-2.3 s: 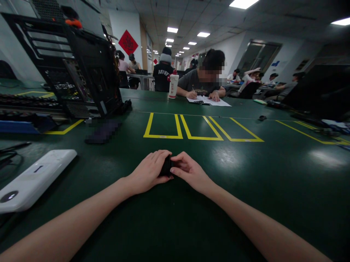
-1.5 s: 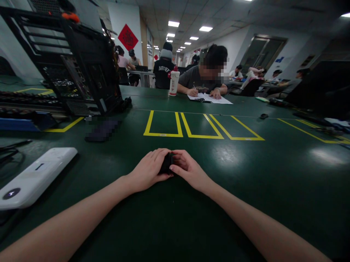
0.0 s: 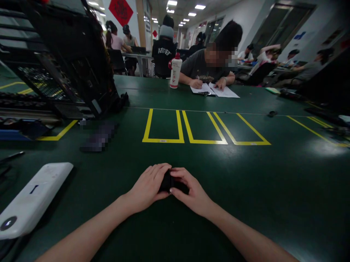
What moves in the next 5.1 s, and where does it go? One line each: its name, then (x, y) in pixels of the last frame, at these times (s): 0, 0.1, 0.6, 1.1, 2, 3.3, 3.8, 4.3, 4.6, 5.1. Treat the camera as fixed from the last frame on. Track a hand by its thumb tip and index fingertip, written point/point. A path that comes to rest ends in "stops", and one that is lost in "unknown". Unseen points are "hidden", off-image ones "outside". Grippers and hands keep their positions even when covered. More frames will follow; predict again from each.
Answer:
right hand: (177, 192)/(175, 176) (178, 189)/(175, 178) (177, 190)/(174, 173) (178, 191)/(174, 178) (179, 196)/(178, 182) (178, 195)/(176, 183) (180, 194)/(178, 181) (181, 189)/(178, 175) (181, 188)/(179, 179) (180, 190)/(178, 174)

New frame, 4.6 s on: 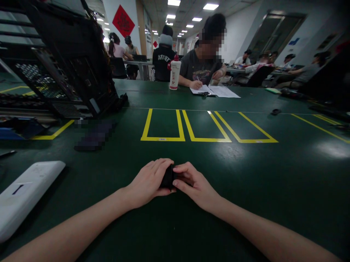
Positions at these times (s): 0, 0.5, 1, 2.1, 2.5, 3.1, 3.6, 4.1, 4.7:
right hand: (180, 185)/(178, 175) (179, 188)/(177, 170) (179, 184)/(175, 167) (180, 184)/(177, 169) (180, 182)/(176, 165) (181, 187)/(177, 175) (180, 187)/(177, 170) stops

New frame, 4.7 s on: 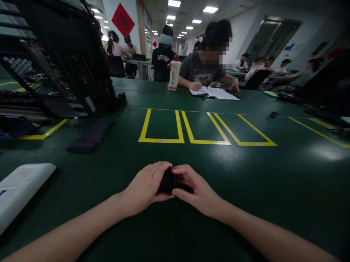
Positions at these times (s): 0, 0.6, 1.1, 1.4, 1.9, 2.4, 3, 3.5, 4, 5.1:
right hand: (180, 194)/(177, 174) (180, 193)/(177, 174) (181, 195)/(177, 173) (181, 190)/(179, 176) (181, 192)/(179, 175) (181, 191)/(179, 177) (178, 188)/(178, 172) (177, 184)/(177, 174) (180, 185)/(178, 176) (180, 191)/(179, 181)

